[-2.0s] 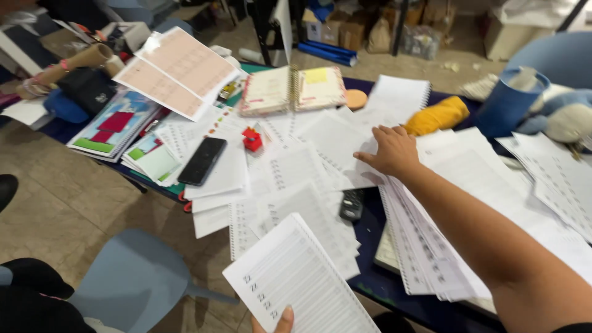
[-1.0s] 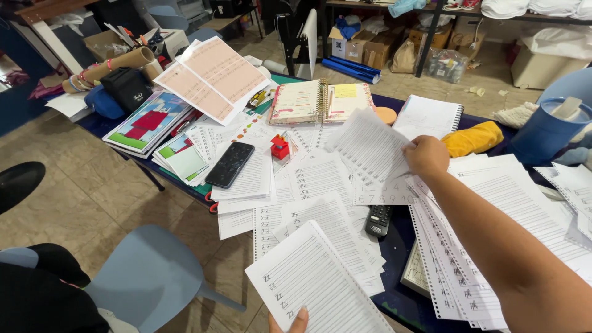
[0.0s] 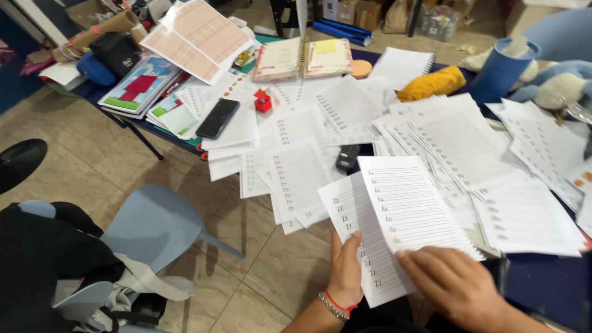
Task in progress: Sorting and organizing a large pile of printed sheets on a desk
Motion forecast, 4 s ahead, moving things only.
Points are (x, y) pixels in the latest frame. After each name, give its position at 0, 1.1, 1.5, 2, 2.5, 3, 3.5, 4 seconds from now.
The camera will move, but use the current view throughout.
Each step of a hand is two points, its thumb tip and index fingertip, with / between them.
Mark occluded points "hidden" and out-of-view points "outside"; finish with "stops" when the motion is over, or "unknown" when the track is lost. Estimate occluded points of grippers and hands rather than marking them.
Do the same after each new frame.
stack of handwriting practice sheets: (361, 236) (400, 237) (413, 239) (417, 235) (410, 235) (406, 233) (400, 228) (369, 210)
cursive Aa practice sheet: (413, 208) (402, 235) (413, 239) (415, 235) (409, 235) (405, 233) (398, 229) (368, 210)
left hand: (357, 234)/(356, 215) (378, 236)/(370, 219) (391, 235)/(381, 218) (395, 231)/(387, 212) (390, 230)/(379, 214) (385, 226)/(372, 213) (385, 223)/(367, 211) (356, 211)/(341, 193)
right hand: (421, 285)/(403, 258) (543, 327)/(554, 303) outside outside outside outside outside outside

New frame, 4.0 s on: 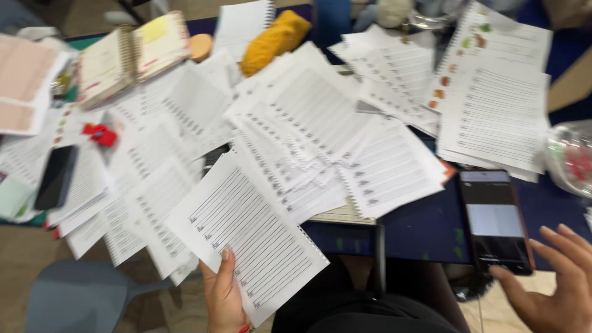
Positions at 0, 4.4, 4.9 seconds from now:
small bunch of lined letter sheets: (393, 69) (403, 52) (397, 53)
right hand: (490, 265)/(531, 243) (412, 100)/(405, 88) (423, 97)/(410, 88)

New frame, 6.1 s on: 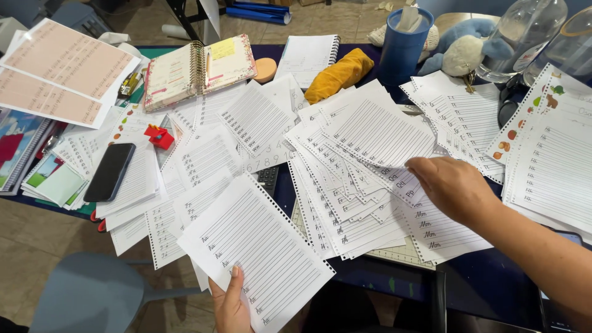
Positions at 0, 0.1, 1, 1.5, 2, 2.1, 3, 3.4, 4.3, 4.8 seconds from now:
fanned practice sheets topped by Rr page: (377, 132) (380, 130) (376, 151) (383, 142) (396, 140) (396, 139) (400, 112) (398, 115) (398, 116) (378, 130)
right hand: (414, 174)/(414, 168) (424, 171)/(417, 166) (411, 200)/(410, 197) (430, 171)/(434, 158) (405, 206)/(410, 192) (411, 196)/(414, 194) (423, 167)/(412, 151) (364, 190)/(388, 163) (364, 188)/(380, 156) (350, 181)/(364, 172)

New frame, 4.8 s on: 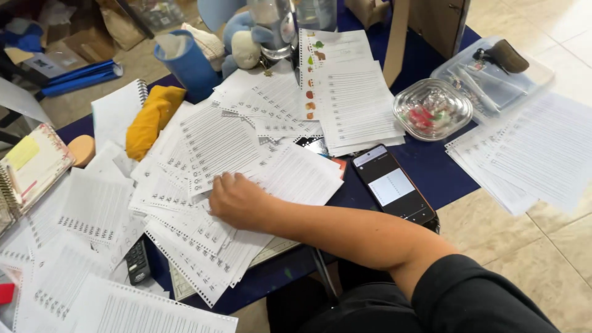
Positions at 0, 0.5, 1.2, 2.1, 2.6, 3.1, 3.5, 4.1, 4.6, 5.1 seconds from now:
fanned practice sheets topped by Rr page: (220, 148) (205, 142) (211, 155) (204, 155) (211, 156) (206, 164) (210, 163) (206, 157) (207, 156) (207, 151)
right hand: (216, 211)/(222, 195) (232, 176)/(210, 169) (236, 213)/(229, 198) (242, 179)/(232, 184) (239, 195)/(223, 192) (244, 232)/(229, 210) (241, 220)/(231, 211) (243, 194)/(227, 190) (243, 191)/(231, 189) (247, 202)/(227, 191)

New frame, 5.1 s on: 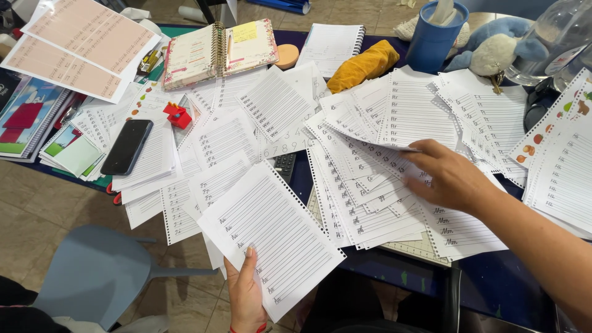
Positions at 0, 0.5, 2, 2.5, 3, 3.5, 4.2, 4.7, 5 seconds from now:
stack of handwriting practice sheets: (270, 239) (270, 238) (263, 240) (256, 242) stops
cursive Aa practice sheet: (270, 239) (270, 238) (263, 240) (256, 242) stops
left hand: (247, 251)/(234, 232) (248, 248)/(238, 228) (240, 250)/(231, 230) (233, 252)/(226, 234) stops
right hand: (409, 177)/(399, 157) (410, 166)/(405, 159) (409, 155)/(408, 142) (387, 164)/(368, 153) (374, 167)/(367, 151) (368, 174)/(376, 168) (388, 190)/(366, 166) (388, 169)/(384, 160) (390, 180)/(375, 172)

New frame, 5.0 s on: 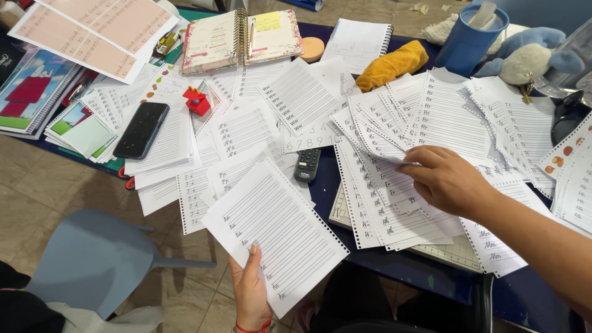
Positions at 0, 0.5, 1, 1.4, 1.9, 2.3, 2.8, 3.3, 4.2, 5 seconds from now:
right hand: (412, 181)/(397, 172) (404, 184)/(397, 177) (417, 168)/(419, 156) (427, 170)/(424, 179) (408, 187)/(397, 174) (419, 168)/(426, 159) (405, 192)/(399, 171) (404, 189)/(404, 181) (412, 218)/(402, 186) (424, 179)/(421, 168)

